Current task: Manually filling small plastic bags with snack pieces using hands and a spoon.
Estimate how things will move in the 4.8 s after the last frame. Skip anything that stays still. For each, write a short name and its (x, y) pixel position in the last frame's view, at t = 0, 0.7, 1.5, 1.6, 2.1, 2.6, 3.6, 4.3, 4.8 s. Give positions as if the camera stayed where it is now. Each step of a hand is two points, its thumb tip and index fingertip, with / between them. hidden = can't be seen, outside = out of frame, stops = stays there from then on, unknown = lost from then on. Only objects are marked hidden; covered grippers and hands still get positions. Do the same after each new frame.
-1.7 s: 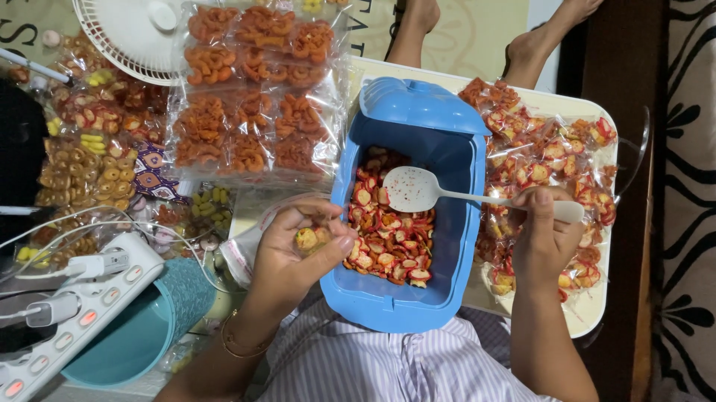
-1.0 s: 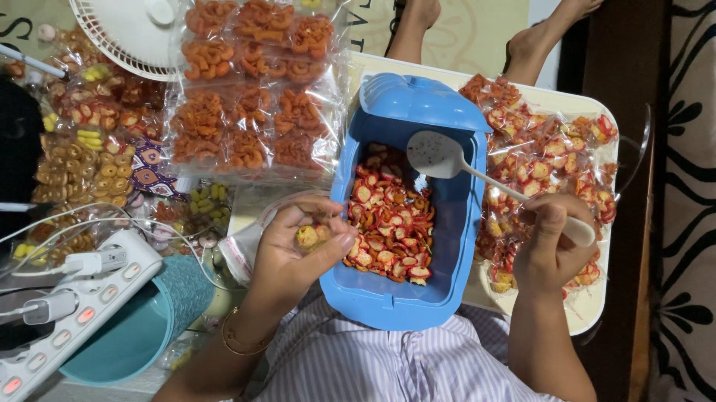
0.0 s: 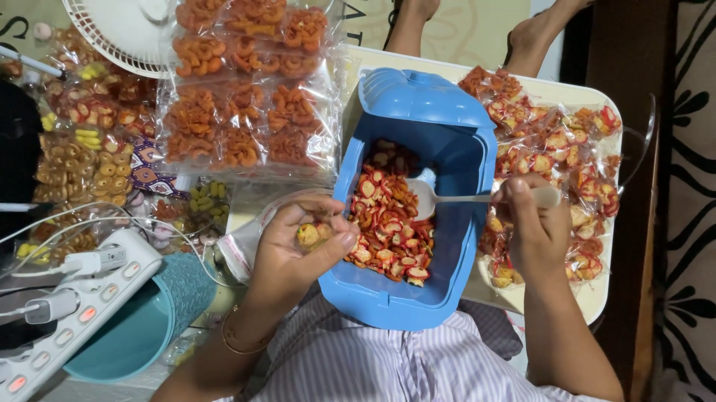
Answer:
white plastic spoon: (459, 199) (476, 193) (466, 199) (468, 197) (453, 211) (460, 206) (559, 189) (524, 195) (479, 197)
small clear plastic snack bag: (311, 229) (309, 231) (308, 229) (307, 228) (307, 229) (306, 229) (419, 200) (381, 206) (385, 181)
left hand: (347, 241)/(339, 208) (344, 243)/(337, 209) (344, 240)/(336, 207) (344, 241)/(335, 207) (344, 237)/(334, 205) (344, 238)/(335, 205) (444, 253)/(445, 208) (395, 225)/(411, 172) (389, 215)/(403, 171)
right hand: (521, 185)/(505, 197) (568, 195)/(552, 203) (515, 225)/(510, 223) (527, 229)/(518, 225) (531, 204)/(511, 215) (556, 198)/(539, 208) outside/(681, 256) (633, 235)/(609, 230) (547, 234)/(532, 227)

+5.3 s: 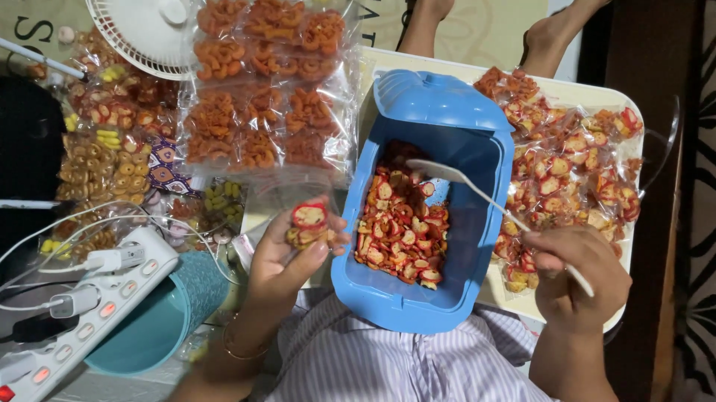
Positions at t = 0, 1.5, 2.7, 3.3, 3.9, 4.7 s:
white plastic spoon: (479, 192) (475, 197) (431, 185) (455, 176) (551, 187) (639, 208)
small clear plastic snack bag: (310, 219) (338, 246) (341, 243) (340, 241) (389, 196) (347, 203)
left hand: (322, 249)/(323, 200) (348, 278)/(355, 236) (347, 273)/(356, 233) (346, 273)/(355, 233) (400, 230)/(406, 187) (375, 229)/(362, 177)
right hand: (519, 256)/(524, 239) (518, 265)/(513, 236) (437, 195)/(462, 203) (529, 160)/(522, 168) outside/(698, 257) outside/(691, 254)

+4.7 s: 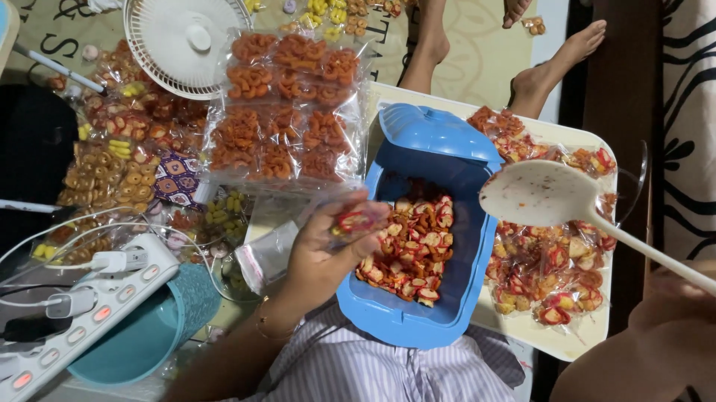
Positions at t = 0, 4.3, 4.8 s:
white plastic spoon: (610, 229) (421, 229) (421, 229)
left hand: (377, 243)/(366, 194) (366, 237)/(357, 184) (362, 251)/(359, 196)

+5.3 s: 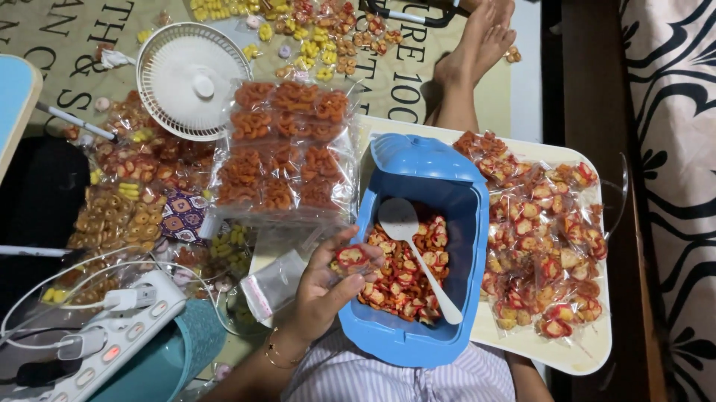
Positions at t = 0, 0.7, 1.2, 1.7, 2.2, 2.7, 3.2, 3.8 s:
white plastic spoon: (416, 252) (416, 252) (416, 252) (407, 245) (427, 223) (431, 246) (455, 253) (525, 250)
small clear plastic snack bag: (351, 256) (383, 249) (427, 271) (301, 254) (309, 255) (323, 256) (331, 260) (385, 276)
left hand: (358, 281)/(354, 230) (390, 275)/(391, 227) (429, 293)/(437, 256) (299, 264)/(310, 226) (316, 272)/(319, 228) (333, 277)/(335, 231) (345, 286)/(346, 237) (390, 306)/(397, 262)
right hand: outside/(489, 399) outside (447, 285)/(453, 263) (427, 301)/(427, 275) (490, 231)/(483, 226) (505, 236)/(493, 241) (550, 237)/(539, 245) (705, 366)/(655, 332)

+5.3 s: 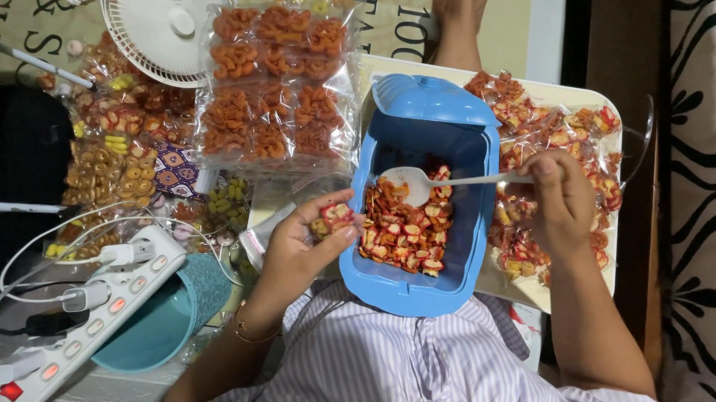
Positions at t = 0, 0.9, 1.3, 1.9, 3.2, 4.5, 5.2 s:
white plastic spoon: (445, 182) (444, 163) (471, 149) (457, 159) (463, 165) (453, 184) (507, 174)
small clear plastic snack bag: (333, 217) (330, 215) (329, 215) (330, 215) (330, 214) (360, 188) (505, 172)
left hand: (351, 236)/(350, 193) (347, 236)/(347, 194) (346, 235)/(346, 194) (347, 235)/(347, 194) (349, 234)/(349, 193) (375, 207)/(378, 164) (506, 218)/(538, 159)
right hand: (542, 168)/(522, 175) (509, 172)/(503, 176) (528, 176)/(527, 178) (496, 191)/(496, 191) (552, 149)/(539, 156) (523, 186)/(511, 185) (591, 181)/(609, 141)

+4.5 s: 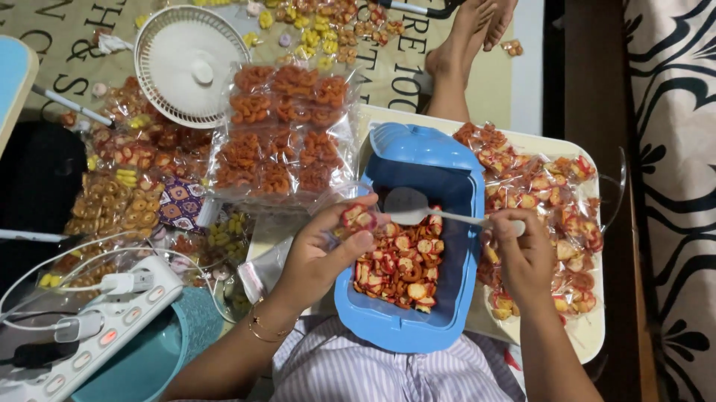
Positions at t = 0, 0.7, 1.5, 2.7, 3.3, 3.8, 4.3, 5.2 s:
white plastic spoon: (442, 214) (483, 203) stops
small clear plastic snack bag: (356, 217) (484, 203) (488, 179) (469, 189) (467, 191) (466, 180) (467, 176) (465, 182)
left hand: (370, 234)/(372, 195) (487, 243)/(512, 192) (441, 189)/(437, 148) (452, 174)/(460, 160) (455, 176)/(463, 165) (448, 166)/(454, 154) (448, 164)/(457, 162) (453, 172)/(452, 145)
right hand: (506, 218)/(496, 217) (559, 212)/(572, 177) (514, 189)/(514, 177) (493, 181)/(493, 173) (478, 187)/(483, 174) (494, 182)/(495, 169) (494, 181)/(508, 139) (493, 188)/(521, 142)

